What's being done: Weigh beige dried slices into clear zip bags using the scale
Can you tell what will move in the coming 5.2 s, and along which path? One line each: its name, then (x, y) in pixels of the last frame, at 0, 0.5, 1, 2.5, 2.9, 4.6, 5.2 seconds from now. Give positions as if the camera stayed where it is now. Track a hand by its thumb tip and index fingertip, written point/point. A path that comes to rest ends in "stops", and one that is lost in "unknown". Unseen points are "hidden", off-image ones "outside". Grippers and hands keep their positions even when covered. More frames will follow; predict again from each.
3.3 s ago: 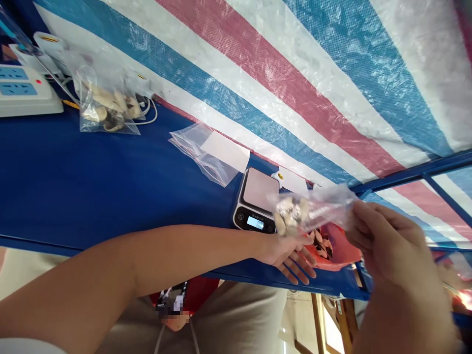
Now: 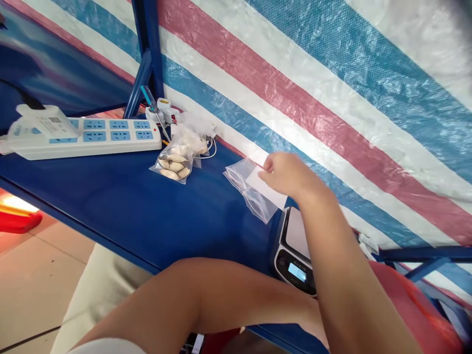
clear zip bag: (251, 183) (264, 174) outside outside outside outside outside
right hand: (260, 172)/(264, 173) (280, 181)/(280, 189) outside outside/(337, 336) (373, 349)/(354, 343) unknown

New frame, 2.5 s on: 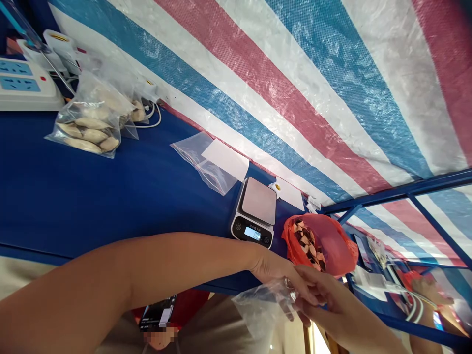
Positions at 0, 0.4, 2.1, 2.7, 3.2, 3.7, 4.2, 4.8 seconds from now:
clear zip bag: (264, 307) (267, 305) (267, 301) (268, 302) (267, 300) (271, 296) stops
handful of beige dried slices: hidden hidden hidden hidden (319, 233) (326, 239) (319, 249) (314, 251)
left hand: (313, 312)/(324, 311) (306, 315)/(319, 309) (307, 316)/(316, 299) (306, 317)/(314, 296) (315, 312)/(314, 294) (309, 309)/(313, 281) (321, 292)/(315, 280) (316, 300)/(313, 286)
right hand: (294, 299)/(279, 276) (301, 277)/(291, 277) unknown

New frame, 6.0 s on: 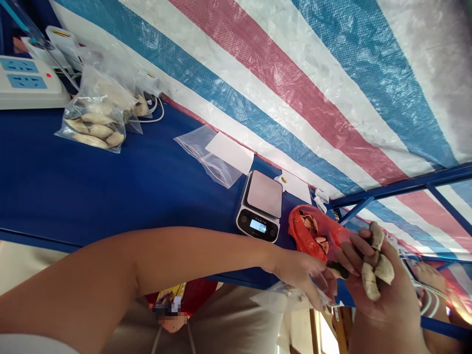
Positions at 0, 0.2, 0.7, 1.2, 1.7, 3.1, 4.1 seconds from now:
clear zip bag: (286, 296) (288, 296) (283, 291) (282, 291) (282, 286) stops
handful of beige dried slices: (373, 264) (375, 265) (348, 260) (322, 250) (324, 244) (273, 291) (273, 290)
left hand: (318, 321)/(328, 294) (316, 318)/(325, 293) (312, 306)/(324, 281) (315, 305)/(322, 287) (322, 289)/(321, 277) (310, 293)/(328, 296) (315, 277)/(321, 283)
right hand: (372, 228)/(365, 239) (374, 228)/(366, 240) (353, 227)/(343, 234) (330, 233)/(324, 243) (332, 239)/(324, 247) (308, 223)/(304, 224) (307, 276)/(305, 264)

